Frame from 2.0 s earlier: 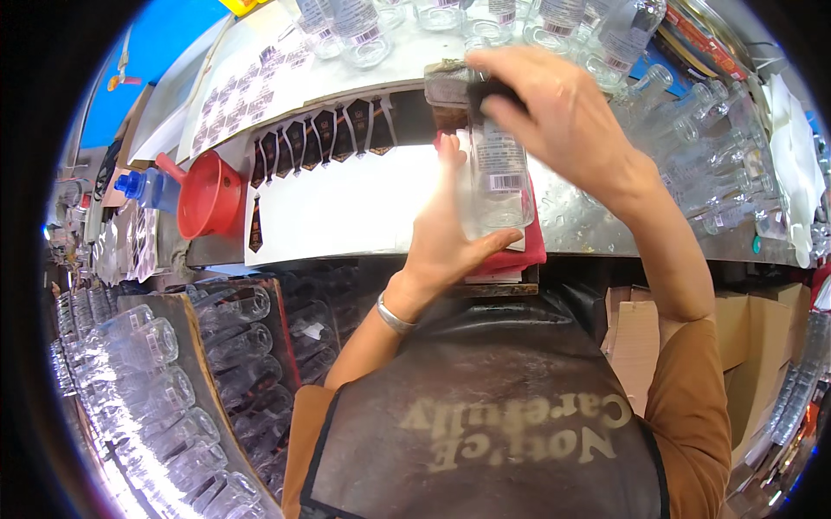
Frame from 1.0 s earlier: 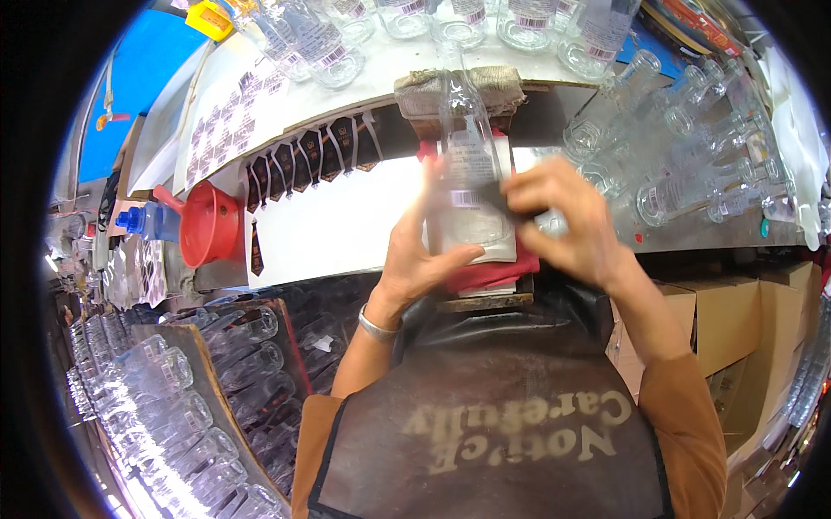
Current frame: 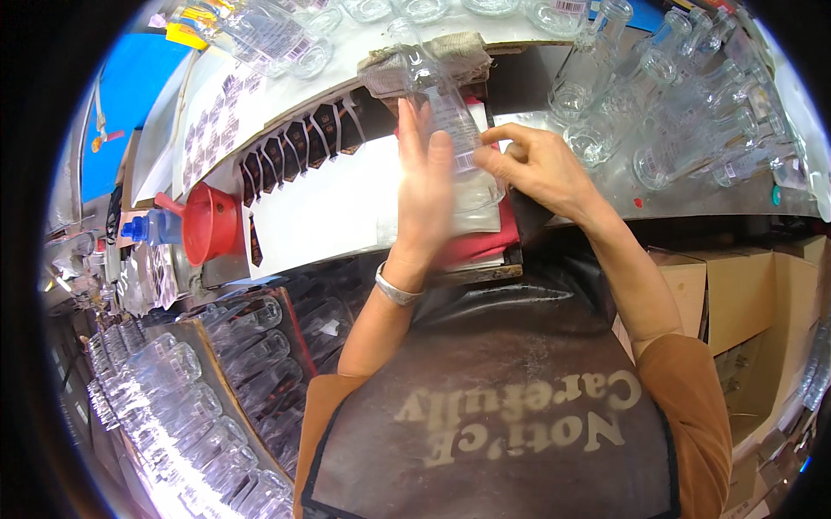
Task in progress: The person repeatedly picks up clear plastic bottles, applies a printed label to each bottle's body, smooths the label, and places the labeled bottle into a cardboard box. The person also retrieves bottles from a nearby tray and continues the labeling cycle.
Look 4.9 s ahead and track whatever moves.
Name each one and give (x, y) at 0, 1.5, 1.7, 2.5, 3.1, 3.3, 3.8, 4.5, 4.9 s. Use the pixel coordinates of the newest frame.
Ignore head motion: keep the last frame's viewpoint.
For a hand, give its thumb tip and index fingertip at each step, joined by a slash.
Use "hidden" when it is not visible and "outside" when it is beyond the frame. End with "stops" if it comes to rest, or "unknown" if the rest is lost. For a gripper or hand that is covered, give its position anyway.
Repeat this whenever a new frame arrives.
black scraper card: (522, 201) (516, 175) (516, 184) (410, 63) (554, 230) (589, 246) (699, 218) (539, 83) (518, 235)
clear bottle: (451, 136) (447, 134) (447, 136) (457, 132) (453, 152) (349, 104) (319, 15) (338, 20) (338, 20)
clear bottle: (618, 110) (618, 110) (618, 110) (618, 110) (618, 110) (618, 110) (618, 110) (479, 121) (444, 131)
left hand: (443, 134)/(402, 103) (405, 111)/(415, 92) (417, 123)/(414, 94) (371, 98)/(413, 91) (403, 80)/(422, 78) (253, 45)/(307, 23) outside (491, 164)/(437, 86) (444, 157)/(406, 120)
right hand: (475, 155)/(484, 150) (462, 115)/(470, 133) (463, 126)/(464, 136) (433, 64)/(402, 46) (561, 232)/(547, 208) (598, 244)/(586, 217) (705, 132)/(705, 100) (466, 3)/(476, 9) (478, 169)/(476, 131)

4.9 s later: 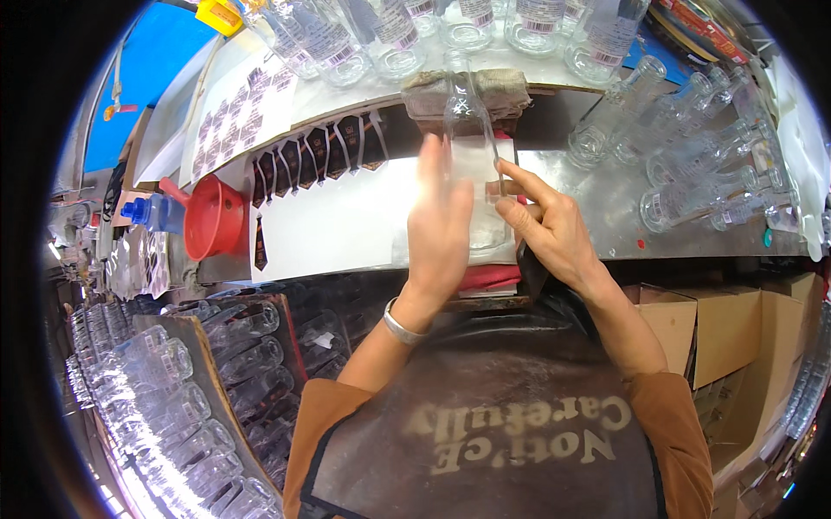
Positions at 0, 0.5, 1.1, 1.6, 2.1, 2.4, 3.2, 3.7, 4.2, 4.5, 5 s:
black scraper card: (532, 269) (548, 280) (554, 279) hidden hidden hidden (537, 197) (523, 189) (556, 276) (546, 266) (544, 265)
black tie-shaped label: (370, 143) (370, 143) (367, 201) (376, 234) (374, 252) (394, 240) (489, 181) (489, 189) (486, 177) stops
left hand: (470, 188)/(434, 145) (418, 171)/(399, 140) (403, 270)/(381, 226) (380, 273)/(382, 259) (378, 281)/(380, 270) (360, 240)/(381, 242) (481, 197)/(473, 154) (480, 177)/(468, 120) (486, 226)/(443, 155) (480, 205)/(450, 156) (478, 204)/(450, 157)
right hand: (501, 203)/(500, 165) (528, 223)/(537, 174) (534, 232)/(540, 187) (515, 248)/(518, 177) (512, 250)/(518, 180) (513, 252)/(519, 181) (495, 115)/(489, 123) (477, 115)/(485, 127) (506, 217)/(512, 172) (502, 197)/(505, 170) (501, 198)/(504, 171)

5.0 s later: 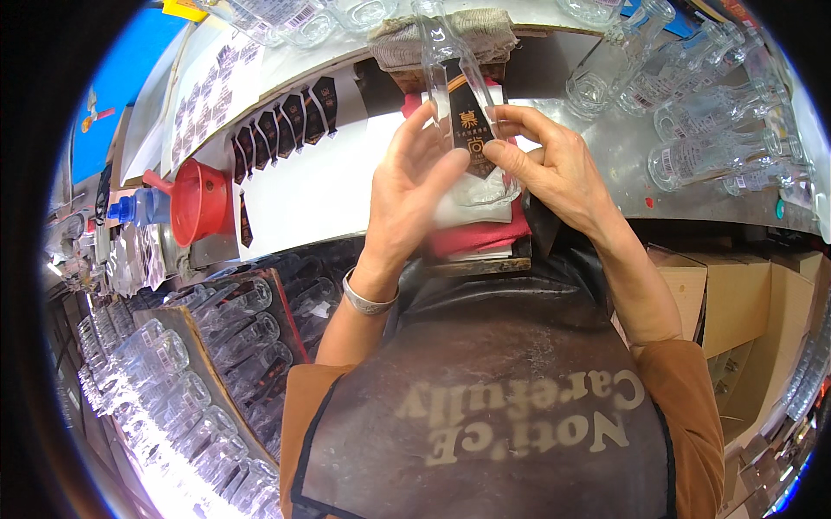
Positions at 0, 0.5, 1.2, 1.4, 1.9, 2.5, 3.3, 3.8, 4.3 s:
black scraper card: (543, 224) (553, 199) (523, 140) (523, 140) (534, 96) (478, 18) (490, 57) (495, 53) (531, 77)
left hand: (464, 157)/(433, 108) (452, 140)/(412, 89) (434, 60)/(434, 64) (436, 59)/(433, 63) (451, 65)/(435, 63) (455, 63)/(437, 60) (427, 49)/(441, 72) (423, 53)/(440, 70) (443, 48)/(436, 67)
right hand: (490, 149)/(494, 120) (501, 118)/(494, 105) (463, 58)/(479, 90) (463, 56)/(477, 87) (542, 82)/(531, 66) (478, 12)/outside (498, 41)/(513, 25) (502, 36)/(509, 17) (520, 26)/(500, 35)

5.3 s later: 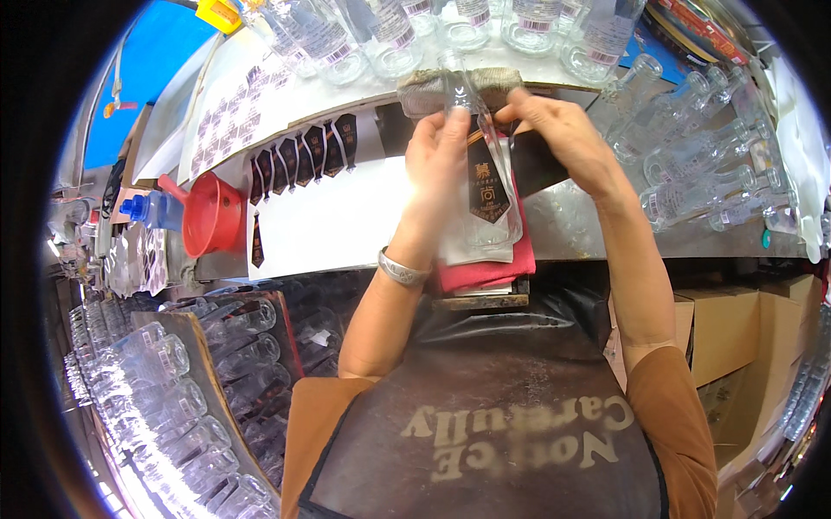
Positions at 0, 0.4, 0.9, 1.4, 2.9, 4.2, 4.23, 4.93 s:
black scraper card: (535, 162) (497, 104) (487, 163) (519, 115) (568, 211) hidden hidden hidden
black tie-shaped label: (484, 176) (483, 180) (484, 190) (484, 190) (490, 176) (461, 162) (462, 163) (474, 166)
clear barcode label: hidden hidden hidden hidden hidden (252, 125) (253, 123) (287, 121)
left hand: (450, 109)/(462, 117) (429, 110)/(452, 119) (374, 155)/(392, 144) (408, 164)/(405, 142) (508, 240)/(435, 155) (254, 139)/(251, 138) (253, 139)/(249, 139) (267, 117)/(279, 114)
right hand: (510, 97)/(496, 124) (502, 99)/(488, 73) (491, 168)/(467, 158) (497, 121)/(484, 98) (564, 173)/(545, 184) (529, 246)/(528, 181) (528, 245)/(528, 181) (504, 245)/(512, 184)

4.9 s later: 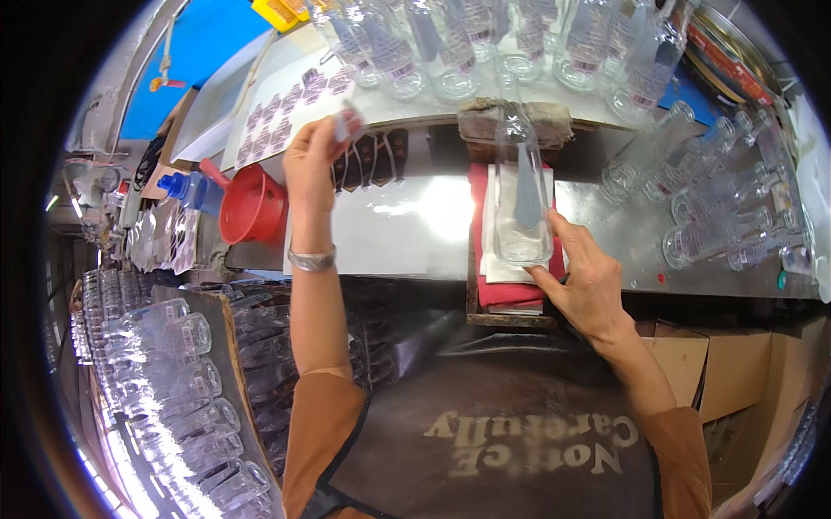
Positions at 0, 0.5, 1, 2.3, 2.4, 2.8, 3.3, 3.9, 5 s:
black scraper card: hidden hidden hidden (573, 238) (582, 251) (568, 278) (569, 273) hidden (527, 153)
clear barcode label: (347, 125) (526, 194) (530, 198) (527, 199) (526, 198) (524, 198) (522, 196) (523, 198) (531, 200)
left hand: (328, 118)/(340, 117) (531, 239)/(532, 224) (538, 220)/(530, 166) (519, 215)/(507, 162) (509, 203)/(505, 156) (522, 203)/(520, 158) unknown
right hand: (539, 269)/(554, 212) (538, 271)/(552, 212) (544, 269)/(555, 211) (543, 160)/(534, 163) (553, 172)/(540, 177) (533, 211)/(538, 193) (533, 211)/(537, 192) (536, 216)/(537, 169) (534, 140)/(525, 116)

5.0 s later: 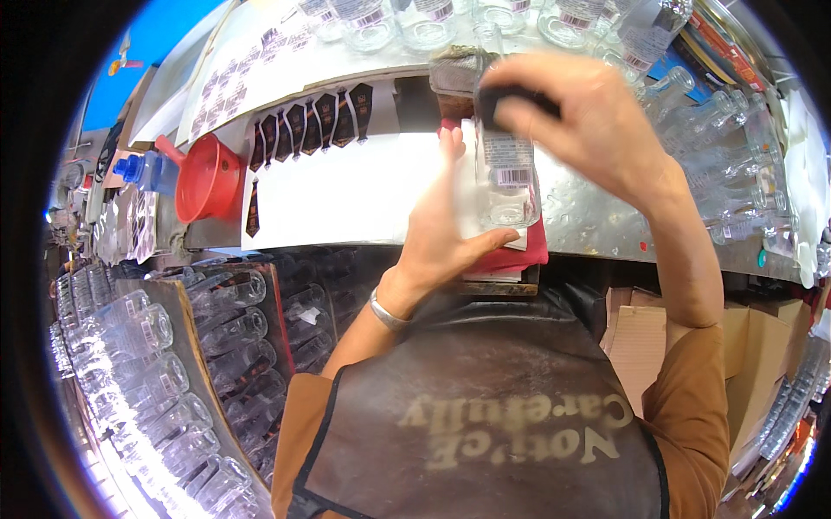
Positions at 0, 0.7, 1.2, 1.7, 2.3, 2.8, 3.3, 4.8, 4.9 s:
black scraper card: (509, 104) (508, 215) (567, 127) (511, 85) (629, 235) (687, 201) (665, 172) (584, 253) (585, 254)
clear bottle: (504, 149) (499, 140) (492, 149) (496, 145) (568, 190) (678, 161) (660, 181) hidden hidden
clear bottle: (656, 101) (656, 101) (656, 101) (656, 101) (656, 101) (656, 101) (647, 133) (505, 138) (505, 138)
clear barcode label: (509, 158) (501, 148) (489, 155) (493, 153) hidden hidden hidden hidden hidden
black tie-shaped label: (343, 122) (343, 122) (343, 122) (343, 122) (343, 122) (343, 122) (343, 122) (346, 184) (351, 206)
left hand: (516, 235)/(444, 128) (506, 234)/(429, 134) (483, 235)/(445, 144) (470, 196)/(441, 127) (536, 193)/(525, 115) (547, 183)/(539, 125) (524, 183)/(520, 131) (380, 233)/(352, 199) (382, 261)/(358, 222)
right hand: (517, 90)/(508, 63) (509, 183)/(499, 166) (555, 139)/(552, 119) (529, 87)/(522, 57) (615, 128)/(616, 107) (686, 126)/(703, 127) (652, 91)/(666, 77) (567, 188)/(561, 169) (569, 190)/(563, 173)

